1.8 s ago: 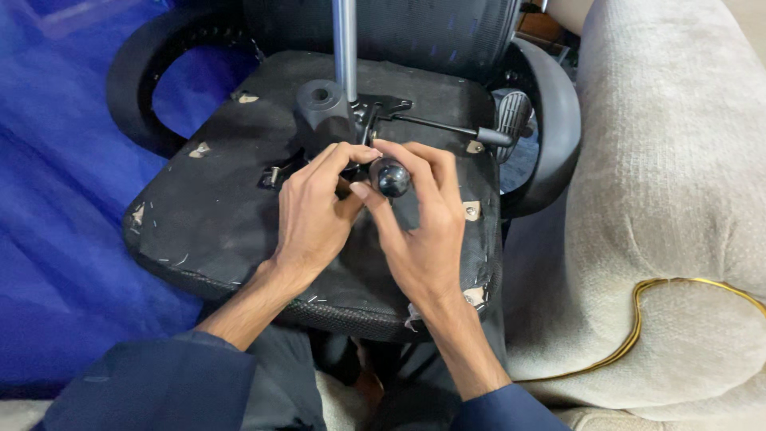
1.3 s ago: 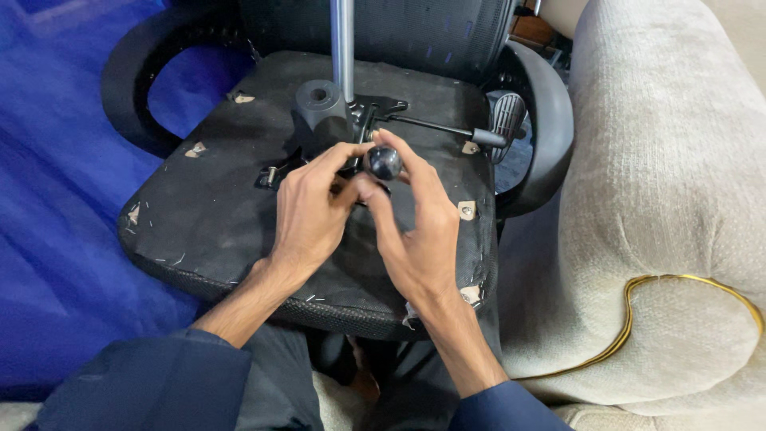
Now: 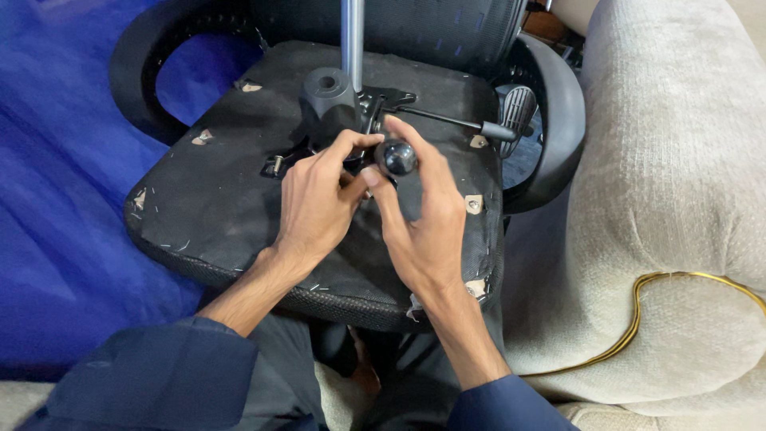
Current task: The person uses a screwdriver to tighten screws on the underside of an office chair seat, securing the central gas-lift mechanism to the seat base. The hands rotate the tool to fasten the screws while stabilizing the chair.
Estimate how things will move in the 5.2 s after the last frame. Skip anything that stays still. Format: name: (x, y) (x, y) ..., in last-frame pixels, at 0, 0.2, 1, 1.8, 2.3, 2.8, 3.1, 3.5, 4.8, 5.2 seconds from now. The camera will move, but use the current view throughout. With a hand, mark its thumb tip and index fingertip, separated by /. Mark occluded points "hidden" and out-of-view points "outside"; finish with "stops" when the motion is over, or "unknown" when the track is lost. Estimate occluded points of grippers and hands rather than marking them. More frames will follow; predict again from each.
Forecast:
left hand: (374, 177)/(374, 141) (379, 173)/(379, 139) (386, 172)/(382, 131) (373, 177)/(374, 147) (374, 176)/(375, 148) (380, 168)/(385, 132) (386, 176)/(375, 144) (376, 178)/(379, 145) (385, 176)/(388, 132) (378, 179)/(381, 142)
right hand: (371, 175)/(397, 121) (374, 176)/(402, 125) (384, 172)/(412, 120) (370, 183)/(390, 134) (372, 182)/(395, 129) (386, 174)/(402, 126) (374, 183)/(399, 131) (370, 191)/(396, 137) (390, 175)/(418, 118) (381, 184)/(403, 124)

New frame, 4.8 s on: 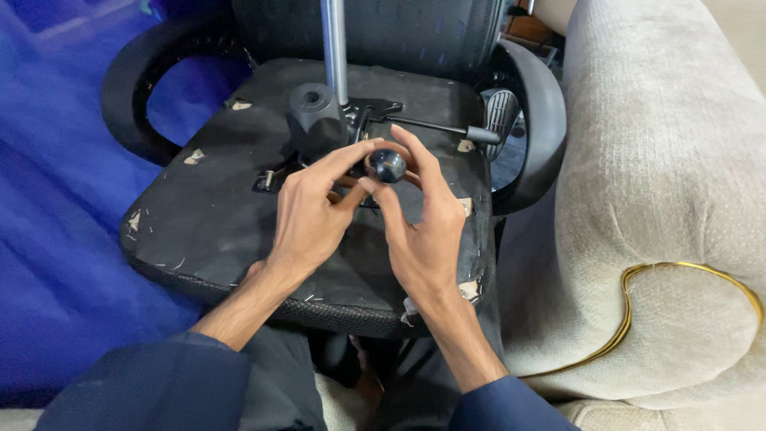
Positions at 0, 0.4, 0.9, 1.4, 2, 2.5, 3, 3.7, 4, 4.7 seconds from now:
black-handled screwdriver: (385, 166) (383, 176) (376, 181) (379, 181) (380, 178) (377, 184) (377, 179) stops
right hand: (375, 181)/(398, 125) (367, 190)/(384, 132) (355, 195)/(378, 136) (352, 193)/(371, 137) (357, 192)/(378, 137) (355, 195)/(374, 137) (350, 199)/(374, 140) (357, 190)/(382, 135) (356, 189)/(375, 135) (363, 189)/(378, 136)

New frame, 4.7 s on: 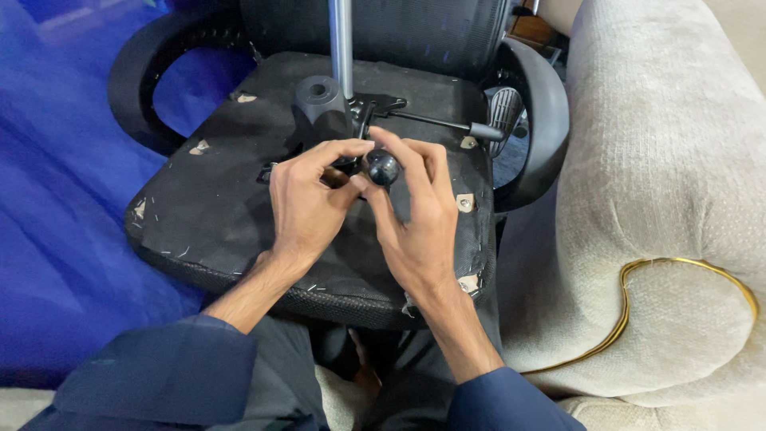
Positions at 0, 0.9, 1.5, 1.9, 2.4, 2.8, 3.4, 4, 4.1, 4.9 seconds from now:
black-handled screwdriver: (381, 168) (378, 157) (379, 160) (387, 158) (382, 159) (373, 176) (380, 174) (380, 169) (383, 164) (394, 152)
left hand: (364, 174)/(366, 139) (366, 170)/(369, 134) (369, 173)/(372, 136) (371, 175)/(375, 132) (371, 178)/(370, 135) (363, 177)/(365, 146) (360, 183)/(366, 147) (364, 176)/(365, 145) (371, 174)/(370, 139) (272, 171)/(275, 149)
right hand: (364, 182)/(380, 129) (364, 176)/(383, 127) (364, 178)/(382, 123) (371, 173)/(394, 120) (368, 173)/(390, 122) (351, 186)/(373, 135) (353, 184)/(376, 133) (355, 180)/(375, 133) (362, 173)/(381, 131) (380, 173)/(404, 116)

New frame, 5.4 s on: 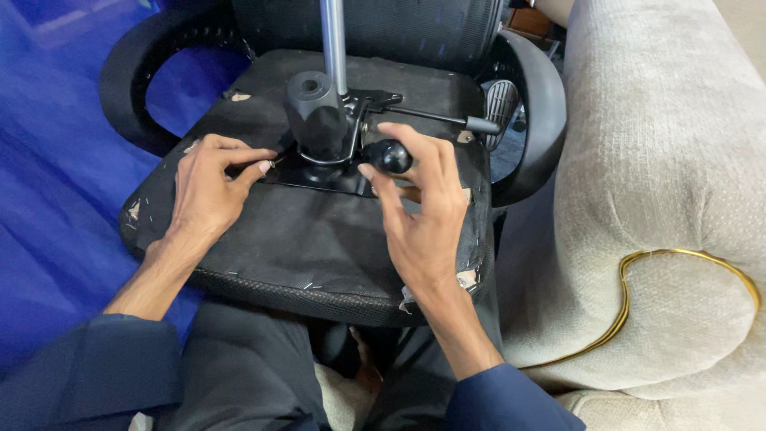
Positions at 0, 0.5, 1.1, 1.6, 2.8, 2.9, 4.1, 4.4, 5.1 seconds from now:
black-handled screwdriver: (387, 157) (376, 168) (381, 160) (384, 157) (379, 176) (379, 178) (378, 150) (373, 167) (412, 153)
small silver screw: (270, 164) (266, 168) (260, 172) (265, 171) hidden hidden hidden hidden (264, 181)
left hand: (265, 167)/(269, 149) (264, 162)/(256, 154) (257, 165)/(260, 151) (265, 168)/(267, 154) (264, 165)/(256, 150) (265, 163)/(257, 149) (266, 158)/(259, 142) (324, 180)/(325, 151) (393, 180)/(398, 166)
right hand: (364, 165)/(383, 120) (350, 178)/(362, 138) (358, 168)/(375, 132) (365, 164)/(377, 131) (348, 178)/(361, 147) (342, 182)/(359, 145) (364, 168)/(382, 117) (355, 176)/(364, 137) (404, 164)/(425, 124)

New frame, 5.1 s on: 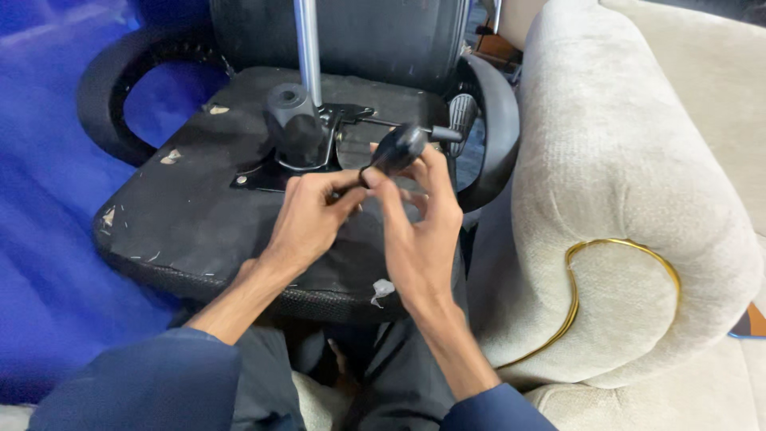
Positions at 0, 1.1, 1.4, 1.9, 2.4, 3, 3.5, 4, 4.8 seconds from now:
black-handled screwdriver: (383, 165) (424, 166) (451, 173) (450, 179) (416, 178) (352, 123) (358, 103) (345, 104) (319, 124)
left hand: (367, 190)/(372, 178) (427, 239)/(438, 232) (444, 251)/(463, 229) (444, 255)/(459, 241) (438, 252)/(444, 250) (357, 194)/(358, 183) (300, 180)/(278, 165) (294, 198)/(265, 153) (281, 202)/(263, 157)
right hand: (375, 174)/(393, 139) (414, 181)/(432, 147) (440, 174)/(449, 144) (442, 181)/(453, 153) (405, 177)/(397, 180) (343, 121)/(342, 109) (350, 99)/(361, 77) (338, 101)/(355, 80) (303, 129)/(330, 105)

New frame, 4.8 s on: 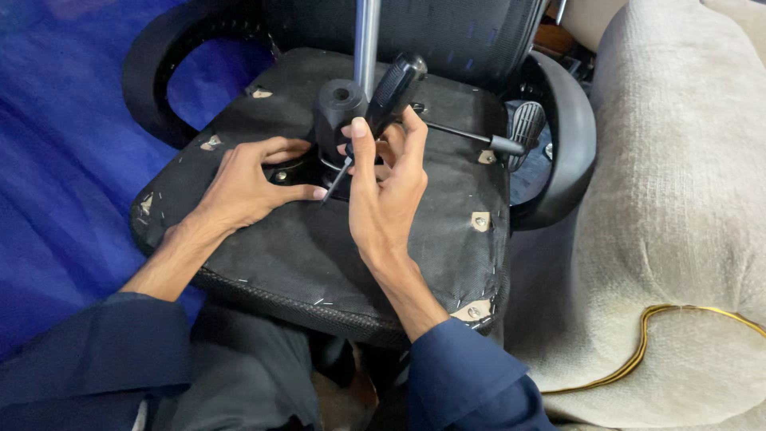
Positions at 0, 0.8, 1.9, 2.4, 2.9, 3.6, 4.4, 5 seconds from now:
black-handled screwdriver: (376, 120) (408, 159) (411, 158) (411, 161) (408, 163) (406, 164) (319, 98) (303, 99)
left hand: (323, 197)/(307, 145) (322, 199)/(305, 146) (324, 196)/(305, 136) (285, 177)/(282, 165) (288, 174)/(276, 168) (289, 175)/(269, 167) (281, 182)/(277, 157) (292, 177)/(284, 158)
right hand: (359, 125)/(390, 98) (413, 128)/(412, 143) (416, 131)/(415, 139) (416, 133)/(412, 138) (415, 134)/(410, 142) (408, 137)/(409, 146) (307, 98)/(332, 69) (295, 106)/(320, 74)

